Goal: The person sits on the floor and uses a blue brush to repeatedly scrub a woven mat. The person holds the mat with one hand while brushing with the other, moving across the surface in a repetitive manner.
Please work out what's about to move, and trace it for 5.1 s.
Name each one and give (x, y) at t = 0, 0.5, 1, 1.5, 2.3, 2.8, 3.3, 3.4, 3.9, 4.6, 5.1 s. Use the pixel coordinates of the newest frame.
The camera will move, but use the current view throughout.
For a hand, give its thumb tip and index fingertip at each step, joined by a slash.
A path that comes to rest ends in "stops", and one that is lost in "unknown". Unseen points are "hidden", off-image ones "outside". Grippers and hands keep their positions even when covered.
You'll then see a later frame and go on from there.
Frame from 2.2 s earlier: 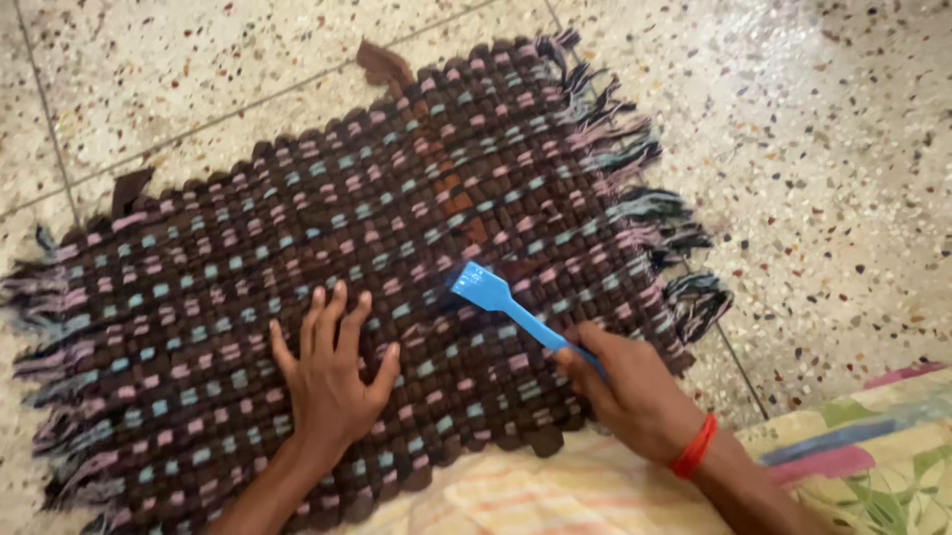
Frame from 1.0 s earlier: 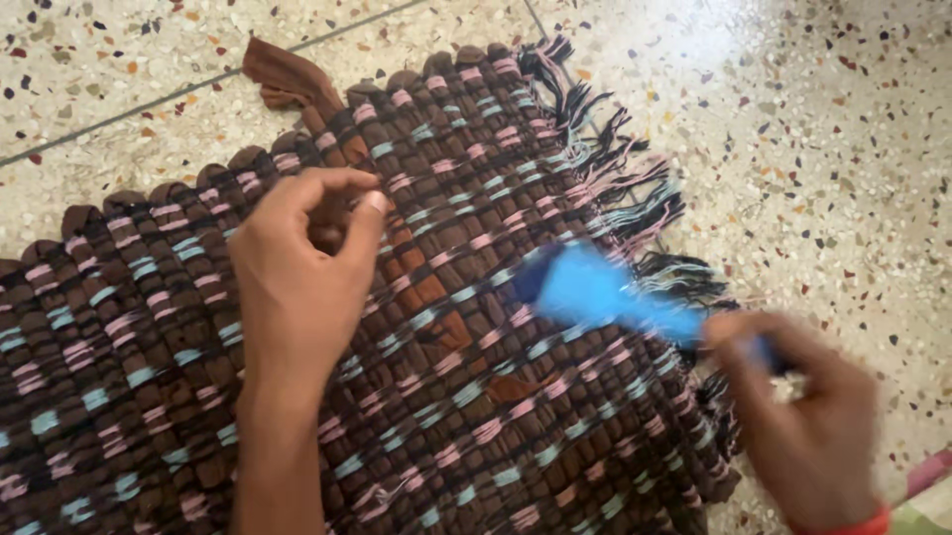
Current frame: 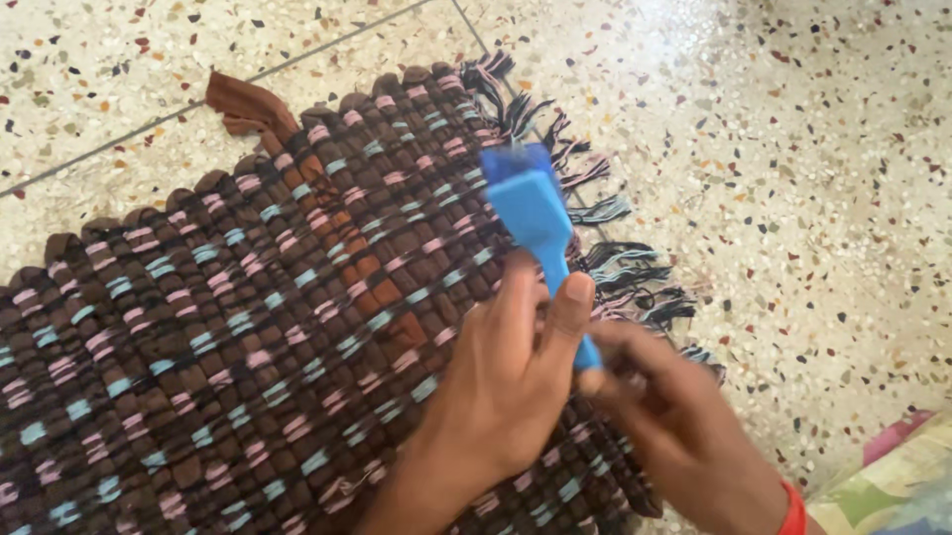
blue scrub brush: (550, 256) (589, 271) (651, 235) (675, 235) (426, 350) (450, 337) (533, 300) (640, 234) (486, 318) (269, 225) (523, 228)
left hand: (590, 281)/(560, 318) (421, 250)/(409, 250) (327, 220)/(302, 187) (299, 226)/(263, 197) (297, 225)/(293, 185) (318, 220)/(304, 202) (324, 255)/(305, 259) (327, 252)/(310, 254) (492, 320)/(460, 334) (263, 224)/(246, 247) (533, 287)/(535, 218)
right hand: (593, 372)/(581, 342) (643, 323)/(637, 349) (700, 281)/(681, 302) (714, 274)/(714, 291) (501, 382)/(506, 398) (507, 380)/(523, 405) (588, 327)/(590, 359) (650, 277)/(646, 306) (477, 429)/(473, 394) (508, 402)/(503, 357) (555, 344)/(526, 318)

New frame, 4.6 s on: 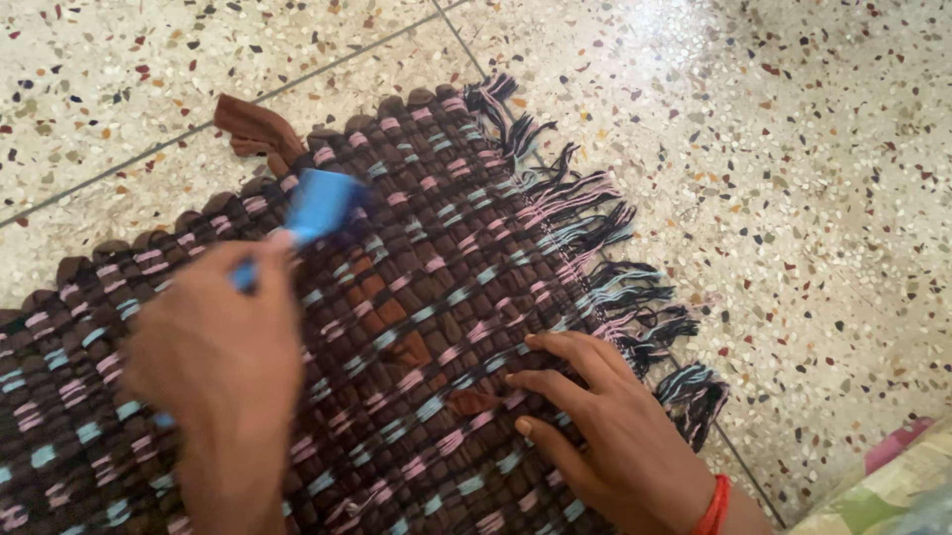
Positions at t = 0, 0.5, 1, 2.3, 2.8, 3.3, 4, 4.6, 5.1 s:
blue scrub brush: (275, 247) (539, 252) (426, 336) (538, 276) (527, 251) (364, 296) (332, 309) (392, 235) (431, 221)
left hand: (270, 247)/(252, 268) (550, 315)/(550, 241) (243, 262)/(233, 217) (277, 254)/(274, 209) (245, 250)/(211, 206) (215, 279)/(169, 214) (251, 303)/(188, 249) (260, 286)/(189, 231) (270, 299)/(206, 233)
right hand: (523, 427)/(517, 379) (571, 369)/(540, 339) (508, 406)/(484, 400) (585, 339)/(569, 324) (554, 313)/(551, 316) (385, 334)/(400, 332) (380, 327)/(403, 308) (447, 255)/(455, 256) (470, 254)/(483, 257)

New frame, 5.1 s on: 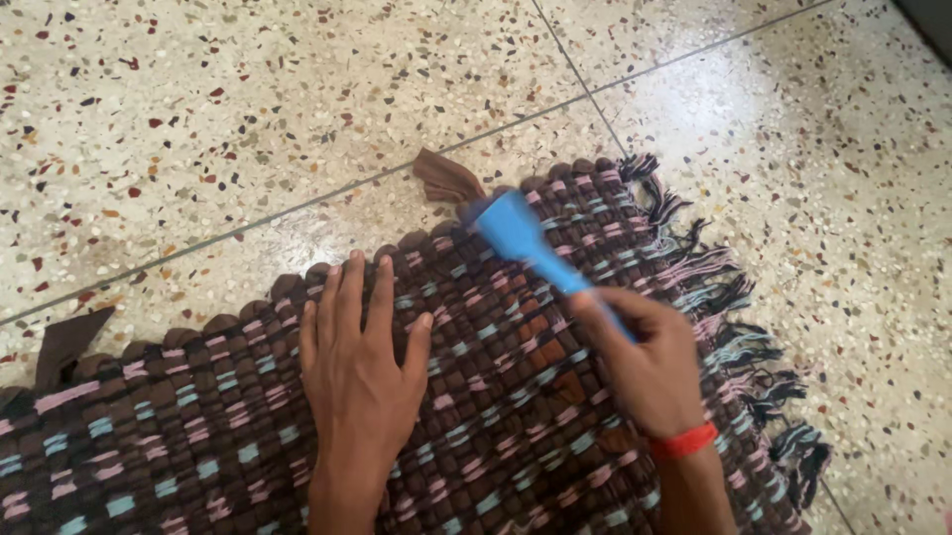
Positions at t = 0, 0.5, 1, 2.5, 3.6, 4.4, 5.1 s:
blue scrub brush: (553, 267) (522, 339) (521, 347) (723, 288) (670, 297) (808, 291) (667, 357)
left hand: (425, 319)/(382, 261) (417, 313)/(379, 263) (408, 314)/(382, 267) (414, 317)/(387, 269) (606, 377)/(588, 317) (599, 256)/(613, 266) (587, 260)/(576, 253)
right hand: (591, 297)/(591, 301) (549, 385)/(558, 380) (583, 367)/(571, 376) (751, 343)/(730, 344) (731, 340)/(691, 356) (849, 350)/(801, 355) (716, 404)/(702, 417)

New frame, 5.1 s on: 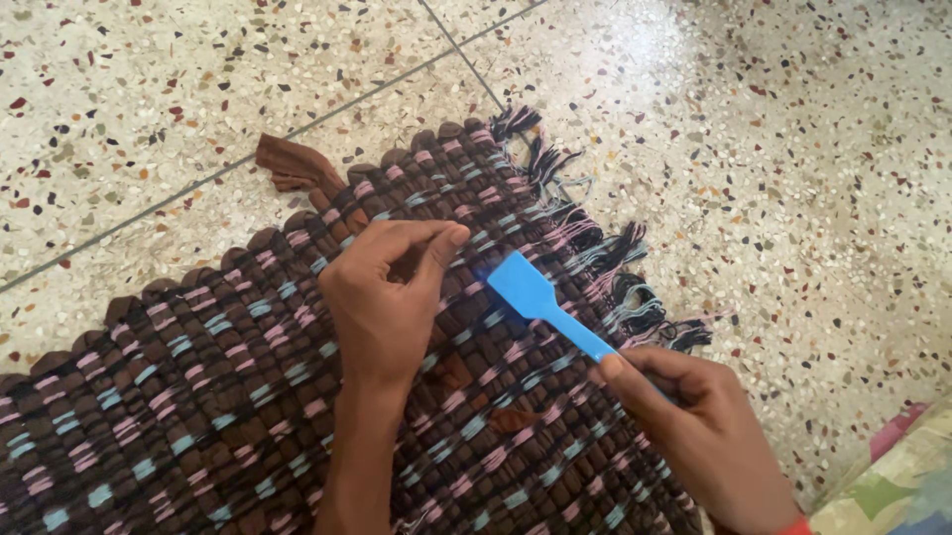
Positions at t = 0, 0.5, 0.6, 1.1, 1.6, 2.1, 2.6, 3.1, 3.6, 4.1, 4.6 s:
blue scrub brush: (567, 325) (923, 293) (826, 246) (683, 272) (631, 258) (540, 257) (600, 246) (389, 335) (281, 351) (225, 389) (495, 264)
left hand: (456, 233)/(445, 225) (452, 236)/(441, 229) (420, 237)/(420, 227) (371, 283)/(333, 256) (330, 331)/(326, 309) (248, 324)/(217, 295) (251, 331)/(237, 293) (211, 333)/(199, 279) (92, 368)/outside (51, 368)/outside (327, 337)/(311, 292)
right hand: (614, 371)/(604, 385) (891, 349)/(829, 333) (832, 327)/(783, 336) (673, 307)/(662, 317) (628, 304)/(639, 291) (557, 294)/(561, 281) (623, 291)/(626, 277) (443, 368)/(445, 348) (317, 391)/(340, 376) (282, 412)/(303, 408) (554, 300)/(551, 324)

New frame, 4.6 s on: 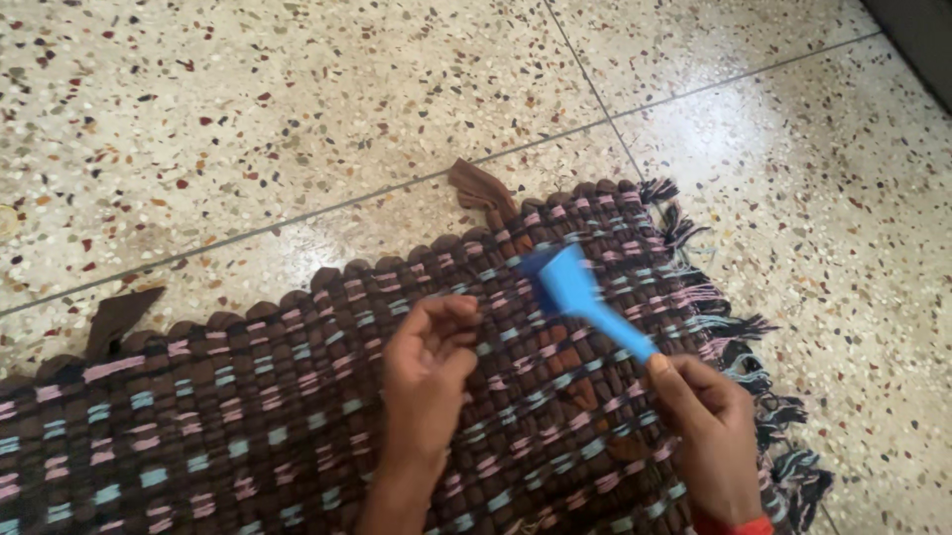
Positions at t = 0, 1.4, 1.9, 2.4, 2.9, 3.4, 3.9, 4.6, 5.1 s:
blue scrub brush: (610, 322) (691, 369) (760, 362) (695, 339) (685, 312) (575, 396) (655, 495) (805, 484) (800, 487)
left hand: (467, 356)/(468, 316) (530, 359)/(511, 250) (537, 355)/(492, 256) (537, 342)/(483, 261) (568, 409)/(503, 334) (546, 432)/(500, 377) (539, 420)/(509, 361) (534, 408)/(503, 353) (530, 410)/(497, 355)
right hand: (665, 362)/(653, 385) (725, 393)/(725, 392) (782, 397)/(801, 398) (720, 383)/(721, 384) (699, 367)/(675, 367) (616, 437)/(595, 423) (699, 527)/(689, 526) (826, 487)/(830, 474) (815, 492)/(825, 477)

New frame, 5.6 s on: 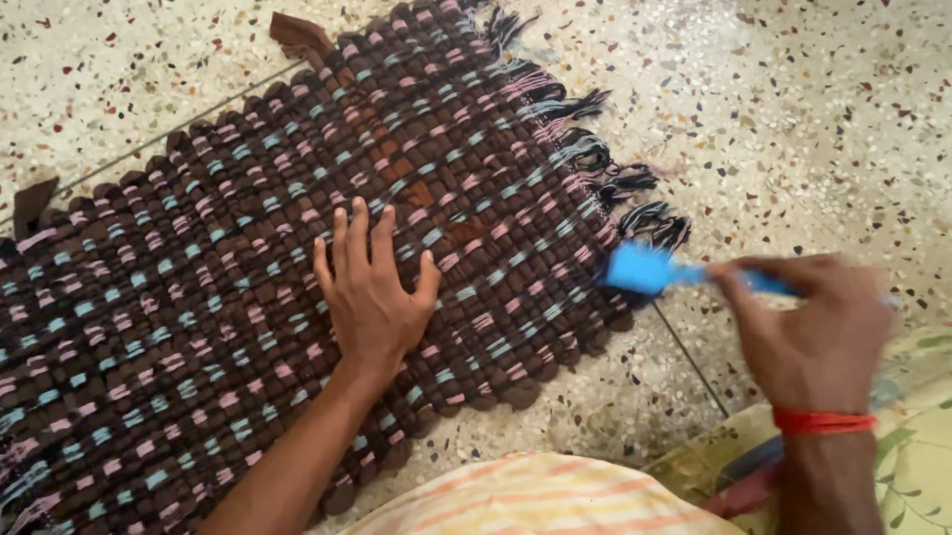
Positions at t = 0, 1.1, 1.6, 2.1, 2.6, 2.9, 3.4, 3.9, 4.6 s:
blue scrub brush: (707, 275) (680, 260) (726, 251) (678, 284) (443, 516) outside (408, 466) (365, 495) outside
left hand: (426, 256)/(385, 210) (427, 252)/(387, 205) (402, 289)/(384, 235) (198, 477)/(130, 409) (237, 471)/(161, 417) (256, 527)/(172, 423) outside/(178, 418) outside/(179, 418) outside/(179, 430)
right hand: (714, 272)/(743, 254) (679, 264)/(708, 260) (739, 265)/(758, 266) (676, 294)/(715, 300) outside/(457, 498) outside/(382, 529) (407, 492)/(426, 493) (353, 529)/(383, 504) outside

